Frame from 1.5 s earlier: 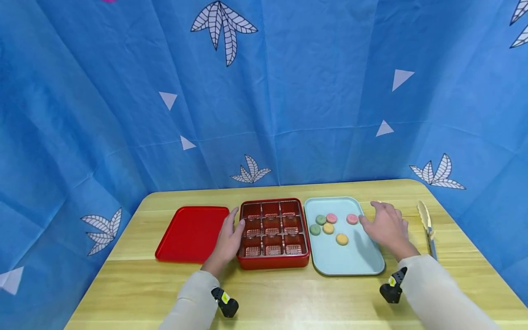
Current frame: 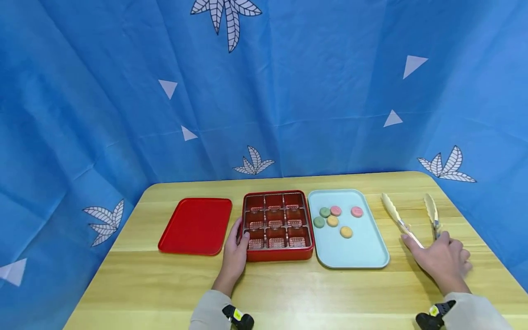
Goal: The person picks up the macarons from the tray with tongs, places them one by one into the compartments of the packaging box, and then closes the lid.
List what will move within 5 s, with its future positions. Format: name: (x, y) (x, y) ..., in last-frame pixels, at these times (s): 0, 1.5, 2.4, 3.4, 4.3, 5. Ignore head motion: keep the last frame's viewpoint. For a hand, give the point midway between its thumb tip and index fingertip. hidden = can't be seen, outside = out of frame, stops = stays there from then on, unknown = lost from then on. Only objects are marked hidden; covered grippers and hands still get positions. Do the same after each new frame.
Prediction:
cream-tipped metal tongs: (419, 226) (419, 225) (412, 221) (407, 225) (386, 226) (377, 227)
right hand: (423, 237) (420, 236) (416, 232) (415, 237) (401, 237) (396, 233)

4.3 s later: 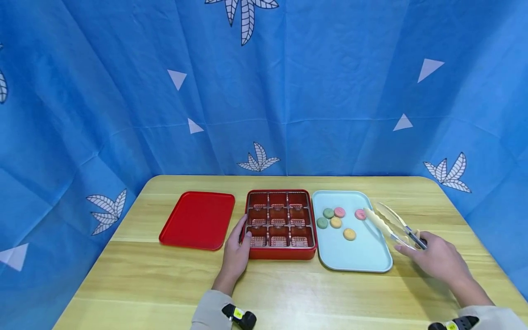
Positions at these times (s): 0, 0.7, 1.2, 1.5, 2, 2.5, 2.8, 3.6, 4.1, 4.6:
cream-tipped metal tongs: (399, 232) (391, 233) (391, 233) (390, 232) (389, 232) (388, 231) (388, 232) (383, 232) (376, 232) (369, 234)
pink macaron: (361, 214) (361, 214) (361, 214) (361, 214) (360, 213) (359, 213) (359, 212) (352, 212) (344, 213) (337, 216)
right hand: (405, 242) (400, 238) (398, 240) (397, 240) (396, 240) (394, 240) (394, 240) (389, 244) (382, 245) (376, 247)

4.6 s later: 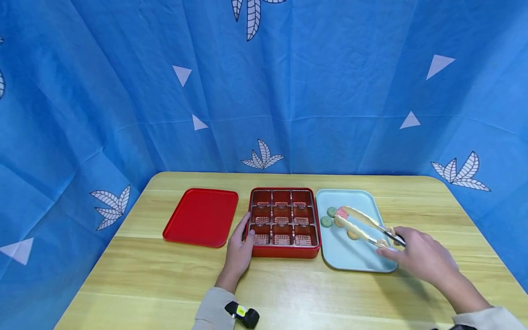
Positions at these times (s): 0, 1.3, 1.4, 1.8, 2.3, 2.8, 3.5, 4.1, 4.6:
cream-tipped metal tongs: (375, 234) (360, 240) (359, 240) (350, 244) (346, 245) (341, 245) (339, 243) (334, 239) (334, 239)
pink macaron: (342, 214) (324, 222) (323, 222) (314, 227) (310, 230) (304, 231) (303, 232) stops
right hand: (381, 246) (369, 254) (367, 254) (360, 256) (356, 257) (352, 256) (352, 254) (348, 251) (350, 251)

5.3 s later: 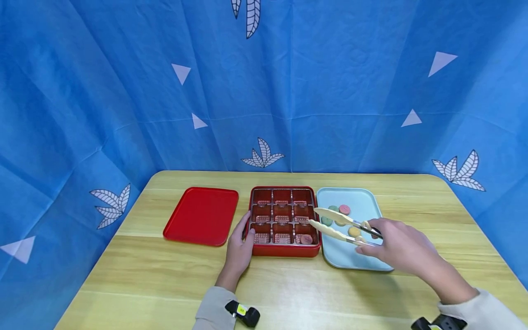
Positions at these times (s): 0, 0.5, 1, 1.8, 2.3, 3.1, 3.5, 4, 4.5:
cream-tipped metal tongs: (350, 231) (364, 235) (376, 243) (390, 247) (391, 249) (390, 249) (389, 248) (386, 247) (381, 246)
yellow macaron: (354, 232) (354, 232) (354, 232) (354, 232) (354, 232) (354, 231) (353, 230) (349, 228) (343, 226)
right hand: (360, 245) (373, 249) (387, 258) (400, 261) (402, 262) (401, 263) (401, 263) (398, 263) (393, 263)

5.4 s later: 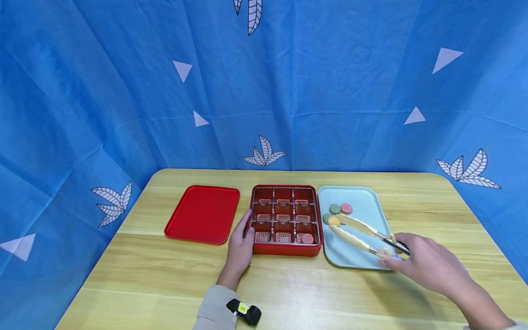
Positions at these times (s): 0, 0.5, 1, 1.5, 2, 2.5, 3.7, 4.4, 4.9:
cream-tipped metal tongs: (374, 242) (367, 242) (361, 244) (356, 243) (353, 243) (348, 245) (335, 246) (329, 244) (325, 242)
yellow macaron: (334, 222) (326, 222) (322, 224) (316, 224) (314, 224) (309, 226) (296, 229) (291, 228) (288, 229)
right hand: (383, 257) (376, 257) (371, 258) (367, 258) (364, 257) (359, 259) (346, 258) (340, 256) (337, 255)

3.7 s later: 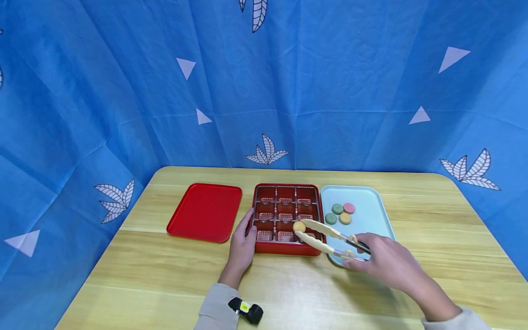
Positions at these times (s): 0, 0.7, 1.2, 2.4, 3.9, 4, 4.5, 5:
cream-tipped metal tongs: (338, 245) (332, 243) (329, 241) (332, 240) (374, 233) (375, 234) stops
yellow macaron: (299, 227) (294, 227) (291, 227) (285, 238) stops
right hand: (349, 257) (344, 255) (340, 254) (344, 253) (382, 248) (384, 248) (386, 246) (387, 244)

